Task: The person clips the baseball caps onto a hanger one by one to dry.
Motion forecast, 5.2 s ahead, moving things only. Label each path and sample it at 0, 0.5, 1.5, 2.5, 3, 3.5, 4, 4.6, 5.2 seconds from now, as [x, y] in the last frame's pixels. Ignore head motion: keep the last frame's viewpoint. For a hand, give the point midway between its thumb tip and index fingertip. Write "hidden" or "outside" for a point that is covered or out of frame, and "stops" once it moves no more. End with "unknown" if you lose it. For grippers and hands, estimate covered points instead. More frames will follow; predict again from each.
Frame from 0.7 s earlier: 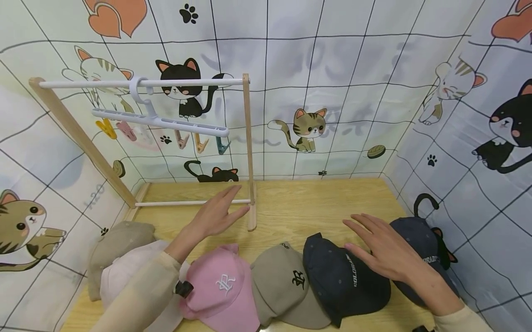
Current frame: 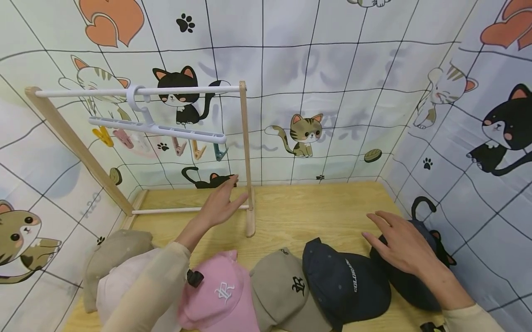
wooden drying rack: [165, 157] [165, 157] [167, 157] [187, 155] [199, 155] [209, 154] [218, 154] [229, 153] [240, 152]
white hanger with colored clips: [154, 129] [154, 129] [154, 129] [179, 129] [193, 128] [203, 128] [216, 128] [226, 127] [238, 126]
navy Colorado baseball cap: [412, 265] [412, 265] [406, 255] [405, 254] [405, 254] [406, 252] [406, 251] [406, 233] [387, 205]
left hand: [245, 184] [249, 178] [256, 179] [272, 181] [283, 181] [291, 180] [300, 179] [310, 177] [320, 177]
right hand: [370, 226] [380, 221] [387, 228] [399, 230] [399, 237] [400, 234] [405, 233] [429, 214] [420, 192]

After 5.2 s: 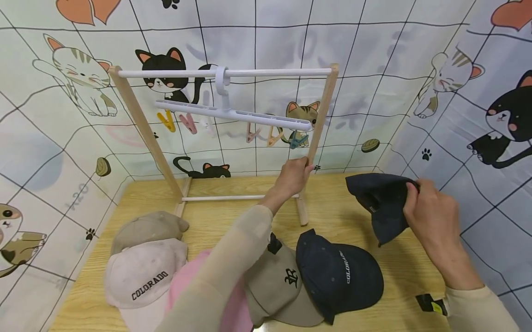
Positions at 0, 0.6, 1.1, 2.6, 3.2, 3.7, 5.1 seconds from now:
wooden drying rack: [233, 142] [243, 142] stops
white hanger with colored clips: [230, 114] [243, 114] stops
navy Colorado baseball cap: [384, 203] [377, 204] [371, 205] [362, 207] [356, 209] [345, 206] [331, 205]
left hand: [316, 167] [324, 168] [327, 165] [315, 140] [323, 142] [323, 139] [321, 146]
right hand: [418, 184] [409, 184] [404, 186] [392, 188] [383, 186] [372, 182] [352, 186]

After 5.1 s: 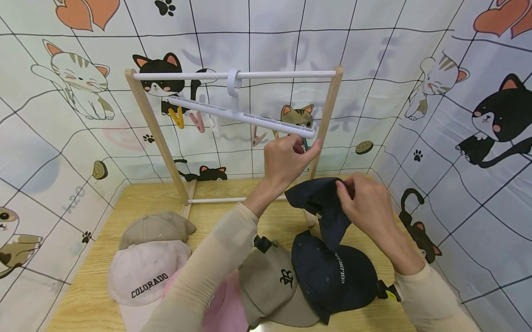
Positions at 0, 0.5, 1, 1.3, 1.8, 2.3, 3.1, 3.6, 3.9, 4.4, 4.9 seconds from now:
navy Colorado baseball cap: [325, 206] [320, 202] [317, 199] [315, 198] [312, 199] [310, 197] [306, 199] [303, 201] [304, 200] [302, 194] [299, 188]
right hand: [345, 187] [339, 184] [333, 181] [332, 178] [330, 174] [328, 172] [325, 172] [323, 170] [322, 170] [321, 165] [316, 159]

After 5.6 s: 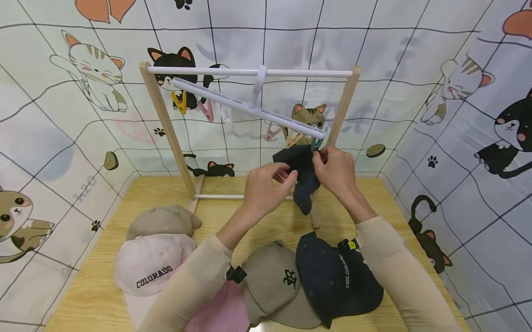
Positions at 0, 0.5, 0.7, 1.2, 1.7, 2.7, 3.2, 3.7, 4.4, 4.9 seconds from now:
navy Colorado baseball cap: [337, 279] [337, 279] [337, 279] [337, 279] [337, 279] [337, 279] [337, 279] [337, 280] [352, 281] [358, 288]
left hand: [297, 171] [295, 199] [294, 210] [294, 228] [299, 238] [302, 240] [308, 241] [311, 247] [324, 244] [326, 272]
right hand: [321, 155] [317, 153] [316, 153] [314, 155] [314, 159] [332, 187] [341, 198] [346, 203] stops

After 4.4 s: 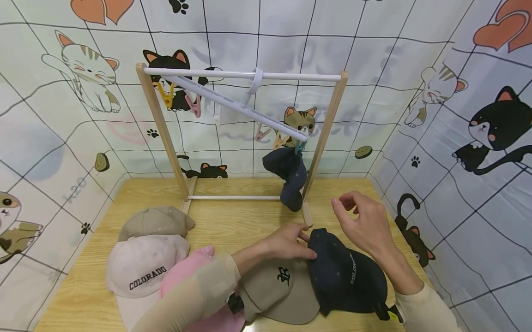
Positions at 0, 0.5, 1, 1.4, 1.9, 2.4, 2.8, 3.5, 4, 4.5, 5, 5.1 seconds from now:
navy Colorado baseball cap: [343, 275] [348, 281] [348, 279] [348, 277] [344, 270] [318, 262] [289, 245] [264, 213] [248, 195] [244, 193] [246, 199] [245, 200]
left hand: [316, 241] [318, 267] [326, 272] [331, 262] [337, 253] [324, 233] [301, 213] [265, 182] [249, 167] [249, 166] [253, 171] [253, 172]
right hand: [339, 203] [338, 203] [321, 199] [302, 184] [294, 163] [292, 158] [291, 155] [286, 149] [282, 143] [283, 137] [280, 134] [280, 133]

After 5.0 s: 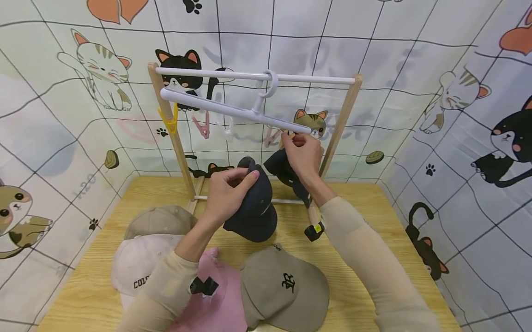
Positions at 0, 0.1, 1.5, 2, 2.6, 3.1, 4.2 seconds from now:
white hanger with colored clips: [248, 113] [248, 113] [248, 113] [248, 114] [241, 117] [237, 117] [236, 118]
navy Colorado baseball cap: [253, 203] [252, 204] [249, 207] [248, 204] [249, 197] [256, 194] [262, 196]
left hand: [261, 174] [261, 175] [258, 179] [258, 175] [260, 171] [270, 167] [281, 170]

